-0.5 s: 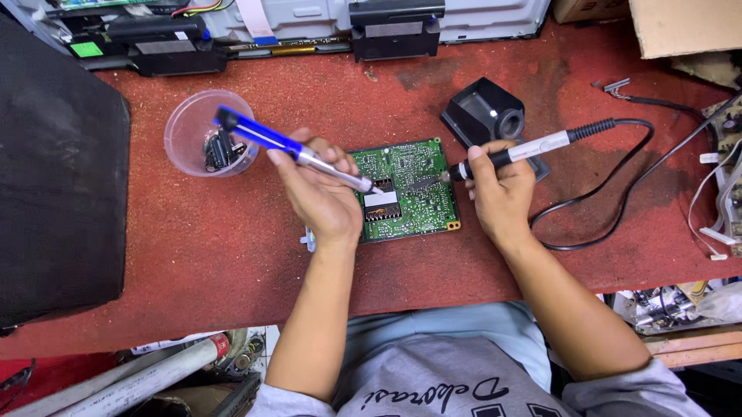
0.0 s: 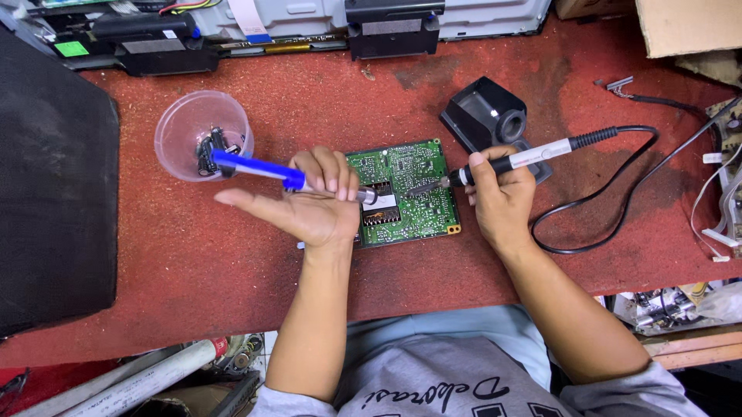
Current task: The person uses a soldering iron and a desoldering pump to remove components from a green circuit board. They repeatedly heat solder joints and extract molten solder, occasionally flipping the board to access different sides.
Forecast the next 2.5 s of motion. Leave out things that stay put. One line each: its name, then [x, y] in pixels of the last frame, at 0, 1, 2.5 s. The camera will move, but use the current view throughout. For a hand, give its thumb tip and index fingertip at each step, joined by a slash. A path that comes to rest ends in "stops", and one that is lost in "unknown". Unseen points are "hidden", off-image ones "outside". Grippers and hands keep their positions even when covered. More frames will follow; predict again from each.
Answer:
blue and silver desoldering pump: [296, 180] [279, 183] [306, 186]
left hand: [224, 198]/[317, 187] [187, 179]/[299, 214] [282, 181]/[240, 125]

